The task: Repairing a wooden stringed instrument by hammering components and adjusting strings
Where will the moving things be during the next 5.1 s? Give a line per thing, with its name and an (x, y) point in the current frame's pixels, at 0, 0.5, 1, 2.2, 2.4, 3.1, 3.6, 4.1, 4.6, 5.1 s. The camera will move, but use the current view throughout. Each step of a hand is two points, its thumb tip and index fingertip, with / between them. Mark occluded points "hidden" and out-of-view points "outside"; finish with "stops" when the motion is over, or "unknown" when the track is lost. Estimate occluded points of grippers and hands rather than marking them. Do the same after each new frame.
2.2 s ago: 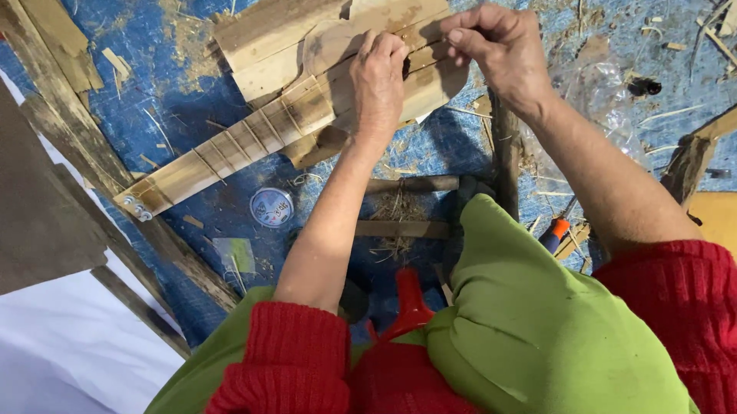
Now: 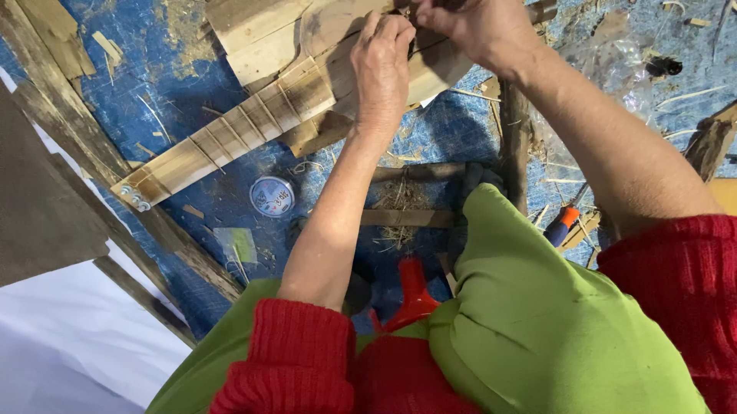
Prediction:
thin clear nylon string: (413, 17) (416, 17) (414, 18) (422, 17) (423, 9) (415, 16) (425, 25) (416, 15) (432, 18) (418, 43)
left hand: (410, 30)/(412, 30) (413, 32)/(411, 21) (413, 32)/(411, 22) (421, 19)/(422, 26) (425, 21)/(427, 23) (415, 26)/(416, 15) (417, 24)/(419, 18) (413, 26)/(415, 12) (415, 20)/outside (416, 29)/(416, 3)
right hand: (418, 15)/(421, 9) (421, 17)/(424, 12) (414, 19)/(418, 17) (429, 11)/outside (424, 19)/outside (417, 19)/(428, 1) (431, 37)/(441, 21) (412, 19)/(425, 20) (443, 15)/(448, 19) (419, 52)/(418, 52)

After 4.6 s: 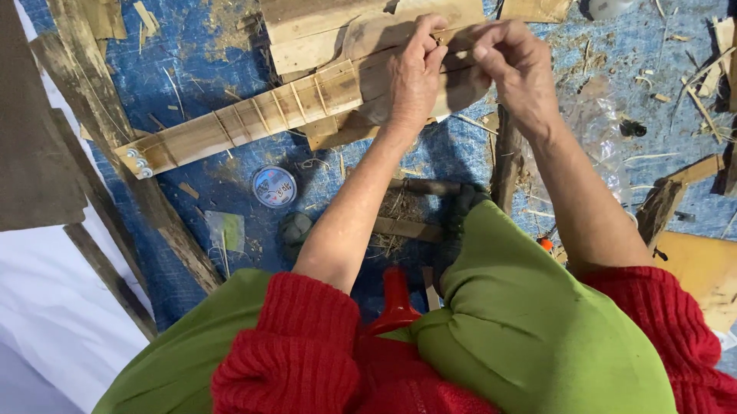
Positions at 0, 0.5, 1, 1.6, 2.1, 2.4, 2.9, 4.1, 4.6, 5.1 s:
thin clear nylon string: (463, 49) (450, 66) (462, 66) (494, 81) (482, 93) (451, 94) (471, 85) (460, 71) (468, 66) (461, 65)
left hand: (444, 51)/(446, 24) (447, 57)/(454, 35) (440, 68)/(446, 67) (419, 76)/(436, 68) (414, 75)/(434, 64) (429, 65)/(435, 66) (418, 69)/(434, 65) (458, 77)/(457, 80) (453, 72)/(453, 66) (451, 96)/(450, 103)
right hand: (476, 47)/(479, 50) (452, 72)/(452, 72) (474, 67)/(479, 69) (524, 89)/(531, 99) (509, 104)/(513, 112) (461, 96)/(464, 99) (480, 81)/(484, 86) (462, 70)/(466, 76) (478, 59)/(478, 65) (464, 49)/(469, 57)

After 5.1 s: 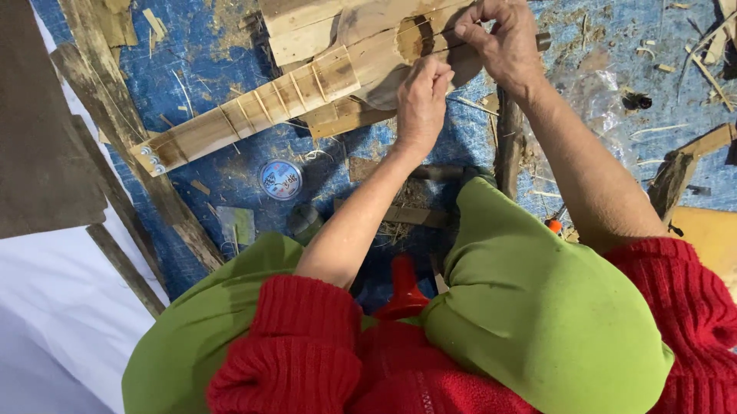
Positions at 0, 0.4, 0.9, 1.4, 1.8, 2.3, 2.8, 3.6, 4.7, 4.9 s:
thin clear nylon string: (453, 40) (456, 40) (456, 29) (435, 21) (431, 23) (451, 17) (442, 29) stops
left hand: (445, 74)/(445, 79) (450, 46)/(445, 54) (438, 49)/(440, 50) (350, 56)/(354, 28) (367, 58)/(366, 44) (412, 41)/(413, 49) (434, 39)/(435, 40) (437, 36)/(432, 42) (439, 32)/(439, 39) (441, 34)/(440, 37)
right hand: (455, 24)/(460, 31) (460, 28)/(467, 33) (478, 18)/(481, 18) outside/(506, 8) outside (474, 8)/(475, 16) (449, 25)/(453, 30) (443, 23)/(449, 27) stops

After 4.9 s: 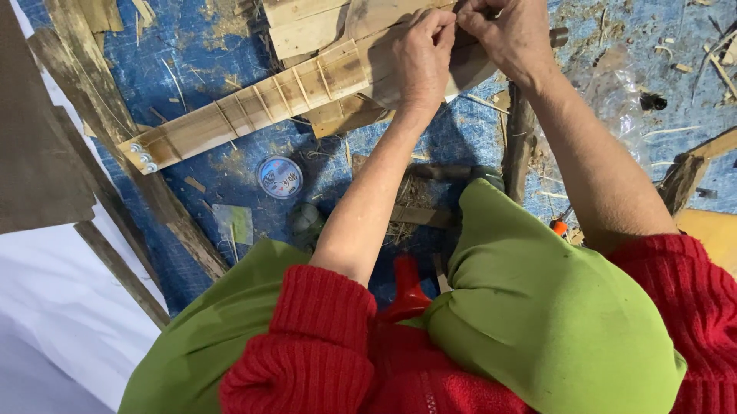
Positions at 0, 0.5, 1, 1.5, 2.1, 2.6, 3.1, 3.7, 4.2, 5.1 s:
claw hammer with wooden handle: (519, 122) (519, 122) (519, 122) (523, 119) (579, 111) (546, 100) (541, 102) (544, 101) (542, 103) (547, 101)

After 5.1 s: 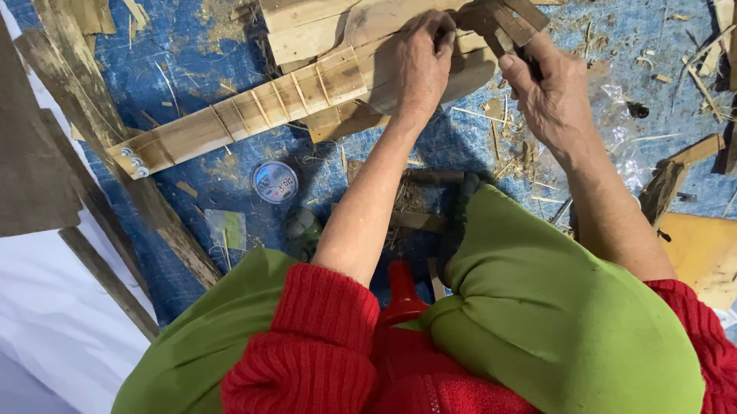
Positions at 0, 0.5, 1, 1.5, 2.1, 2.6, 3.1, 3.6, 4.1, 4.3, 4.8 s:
claw hammer with wooden handle: (548, 107) (541, 113) (559, 115) (529, 132) (515, 129) stops
thin clear nylon string: hidden hidden hidden hidden (473, 28) (487, 32) (499, 62) (480, 124) (456, 152) hidden hidden
left hand: (450, 32)/(453, 34) (448, 38)/(452, 30) (452, 38)/(454, 36) (451, 36)/(454, 36) (444, 42)/(451, 33) (457, 36)/(461, 39) (467, 68)/(466, 82) (407, 138)/(407, 147) (413, 155)/(414, 155) (413, 158)/(411, 158) (422, 153)/(424, 157)
right hand: (505, 57)/(504, 18) (502, 61)/(498, 36) (558, 49)/(566, 22) (515, 95)/(530, 62) (490, 17)/(493, 17) (503, 28)/(518, 40) (519, 68)/(528, 74) (512, 122)/(514, 124) (479, 166)/(484, 155) (479, 211)/(482, 189) (455, 222)/(455, 203)

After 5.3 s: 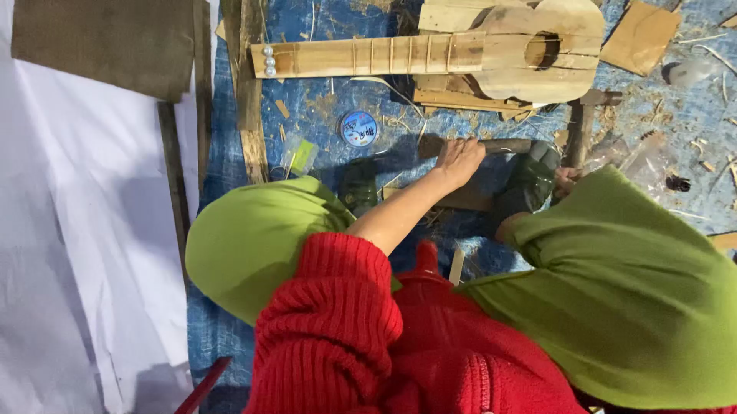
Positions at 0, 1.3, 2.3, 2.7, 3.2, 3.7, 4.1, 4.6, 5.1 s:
thin clear nylon string: hidden (555, 52) (571, 45) (586, 39) (578, 44) (570, 43) (565, 45) (566, 42) (557, 48)
left hand: (477, 154)/(473, 161) (531, 64)/(528, 66) (565, 50)/(563, 45) (566, 36)/(564, 33) (562, 47)/(565, 47) (565, 43)/(564, 44) (563, 45)/(562, 44) (561, 48)/(557, 43) (550, 58)/(547, 55)
right hand: (508, 161)/(507, 153) (571, 55)/(576, 43) (580, 36)/(581, 42) (605, 37)/(602, 33) (590, 40)/(588, 37) (571, 44)/(574, 41) (569, 47)/(581, 46) (574, 44)/(579, 39) (569, 48)/(571, 42)

